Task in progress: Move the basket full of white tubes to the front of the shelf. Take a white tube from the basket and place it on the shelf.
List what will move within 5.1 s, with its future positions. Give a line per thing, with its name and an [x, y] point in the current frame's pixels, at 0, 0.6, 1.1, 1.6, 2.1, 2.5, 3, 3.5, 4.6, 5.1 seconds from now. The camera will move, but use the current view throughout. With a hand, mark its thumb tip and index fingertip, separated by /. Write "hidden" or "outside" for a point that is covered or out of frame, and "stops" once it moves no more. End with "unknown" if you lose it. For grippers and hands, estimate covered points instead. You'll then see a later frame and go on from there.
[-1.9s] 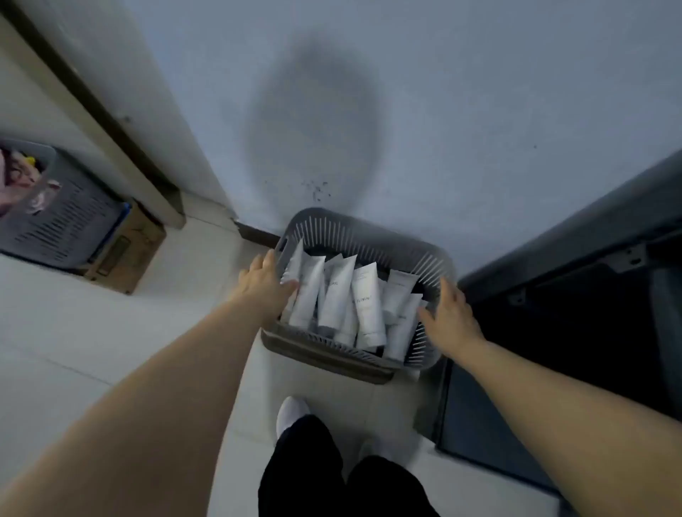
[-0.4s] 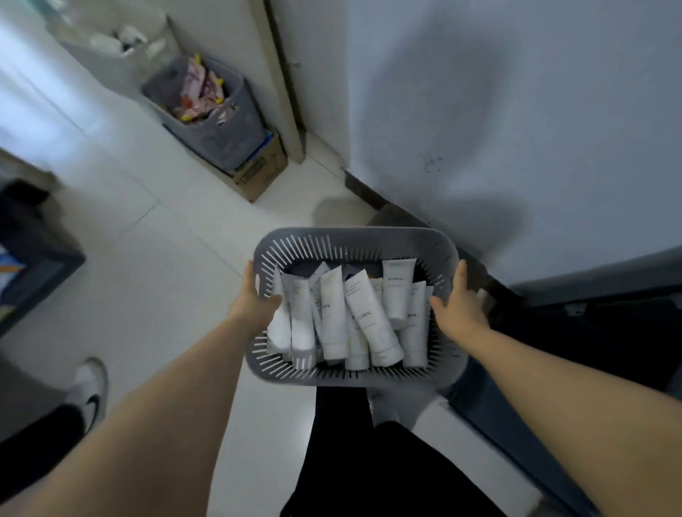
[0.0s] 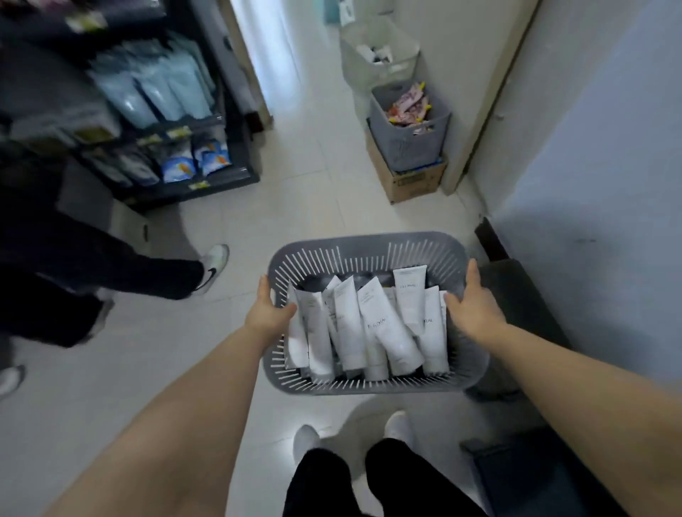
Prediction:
gray slotted plastic basket: [375, 312] [64, 477] outside outside hidden hidden hidden hidden hidden hidden
left hand: [294, 303]/[268, 272] outside outside outside unknown
right hand: [448, 292]/[475, 257] [103, 403]/[115, 342] outside outside unknown

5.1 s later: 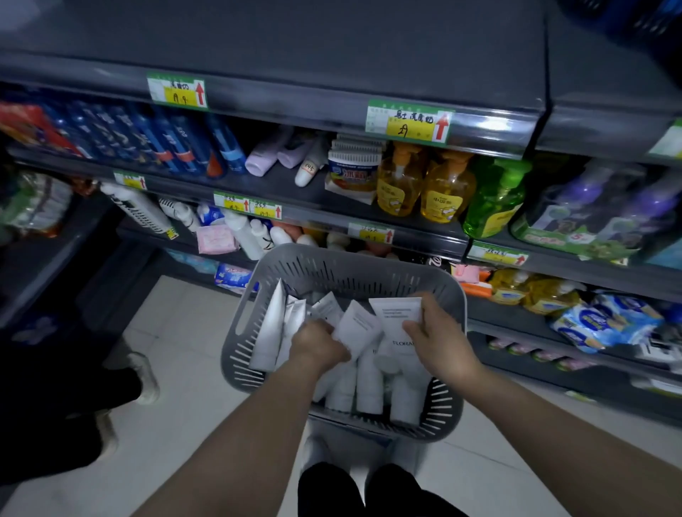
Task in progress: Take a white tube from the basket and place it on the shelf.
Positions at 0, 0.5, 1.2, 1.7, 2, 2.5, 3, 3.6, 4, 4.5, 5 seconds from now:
white Floral tube: [403, 339] [363, 316] [108, 157] outside outside outside outside outside outside stops
white Floral tube: [350, 341] [280, 284] outside outside outside outside outside stops
left hand: [349, 355]/[333, 339] [272, 283]/[262, 262] outside outside outside outside outside outside outside [72, 87]/[67, 38] [213, 272]/[224, 237]
right hand: [405, 319]/[408, 310] [352, 287]/[361, 285] [29, 116]/[35, 89] outside outside outside outside outside outside [145, 109]/[160, 61] [312, 305]/[338, 273]

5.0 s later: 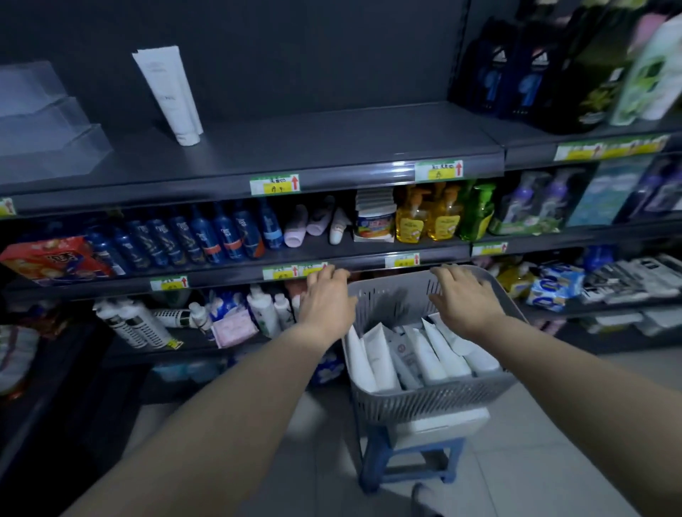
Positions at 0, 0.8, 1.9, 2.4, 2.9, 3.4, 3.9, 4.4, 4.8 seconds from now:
white Floral tube: [458, 334] [453, 331] [480, 330] [461, 314] [371, 281] [259, 212] [227, 114] [211, 100] [172, 112]
white Floral tube: [445, 350] [445, 350] [454, 358] [430, 318] [303, 298] [151, 233] [144, 100] [157, 107] [162, 116]
left hand: [353, 292]/[345, 269] [408, 321]/[399, 311] [438, 322]/[429, 320] [406, 294]/[406, 297] [269, 261]/[275, 264] [81, 184]/[98, 178] [79, 46]/[98, 45] [108, 59]/[125, 59] [116, 61]/[120, 59]
right hand: [431, 291]/[434, 267] [447, 330]/[447, 304] [481, 311]/[472, 283] [464, 295]/[451, 267] [366, 257]/[357, 230] [259, 183]/[245, 144] [236, 84]/[217, 44] [214, 75]/[199, 43] [169, 83]/[151, 52]

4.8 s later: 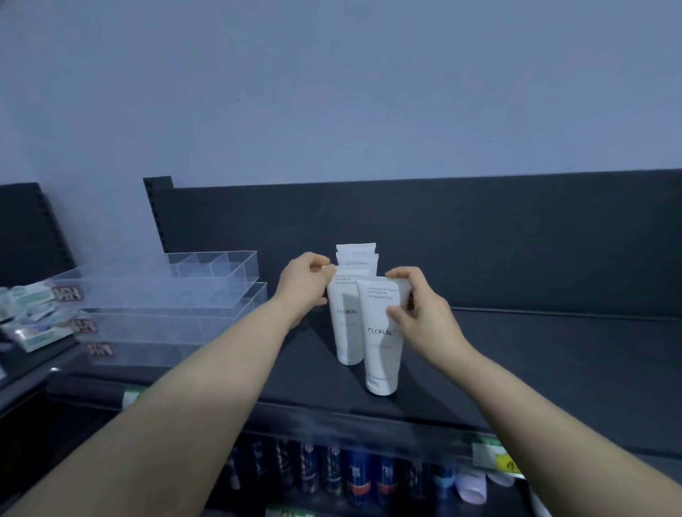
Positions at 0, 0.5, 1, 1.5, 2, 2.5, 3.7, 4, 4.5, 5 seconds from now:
white Floral tube: [383, 334] [349, 328] [343, 329] stops
white Floral tube: [347, 314] [347, 292] stops
white Floral tube: outside outside outside outside outside outside outside outside outside [494, 435]
left hand: [331, 269]/[333, 264] [293, 269]/[297, 261] [337, 360]/[316, 323] outside outside outside outside outside outside [480, 364]/[504, 370]
right hand: [395, 307]/[387, 277] [352, 310]/[366, 264] [411, 383]/[415, 332] outside outside outside outside outside outside [674, 418]/[634, 391]

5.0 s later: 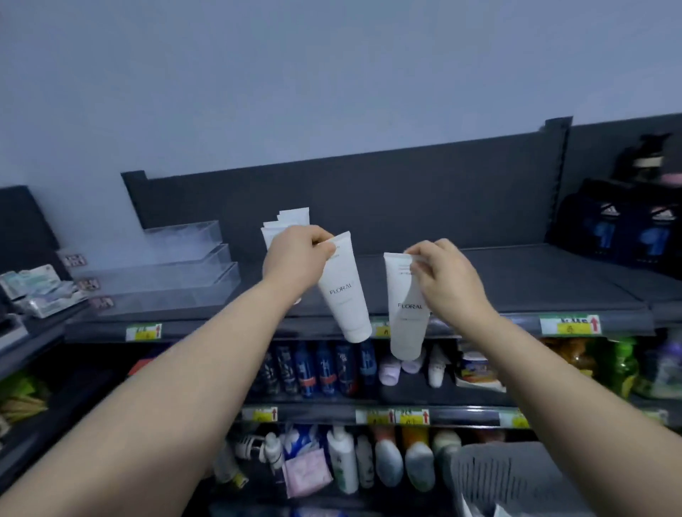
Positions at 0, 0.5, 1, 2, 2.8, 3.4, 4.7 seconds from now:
white Floral tube: [408, 305] [379, 245] [355, 243] [336, 244] stops
white Floral tube: [343, 288] [337, 240] [343, 244] [344, 223] stops
left hand: [325, 245]/[338, 247] [333, 202]/[340, 205] [333, 205]/[342, 207] [322, 211]/[322, 209] [421, 398]/[420, 377] [501, 486]/[499, 468] outside/[477, 503]
right hand: [416, 259]/[405, 252] [384, 213]/[374, 215] [361, 212]/[353, 213] [352, 219]/[353, 208] [483, 406]/[484, 379] [631, 507]/[604, 474] [603, 509]/[572, 490]

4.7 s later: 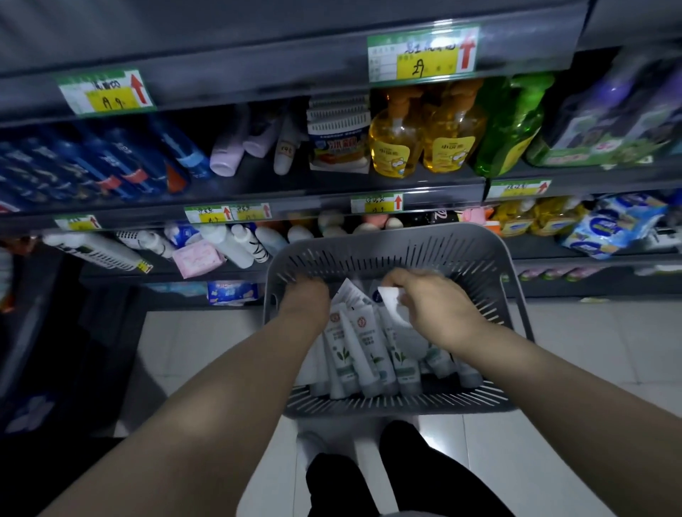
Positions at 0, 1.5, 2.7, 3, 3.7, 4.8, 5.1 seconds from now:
white Floral tube: [403, 322] [243, 317] outside outside outside outside outside
white Floral tube: [310, 357] [113, 327] outside outside outside hidden hidden
left hand: [313, 301]/[311, 287] [84, 262]/[112, 255] outside outside outside [39, 228]/[22, 151] [192, 304]/[196, 241]
right hand: [406, 297]/[383, 282] [234, 280]/[217, 272] outside outside outside [143, 221]/[144, 145] [295, 303]/[314, 245]

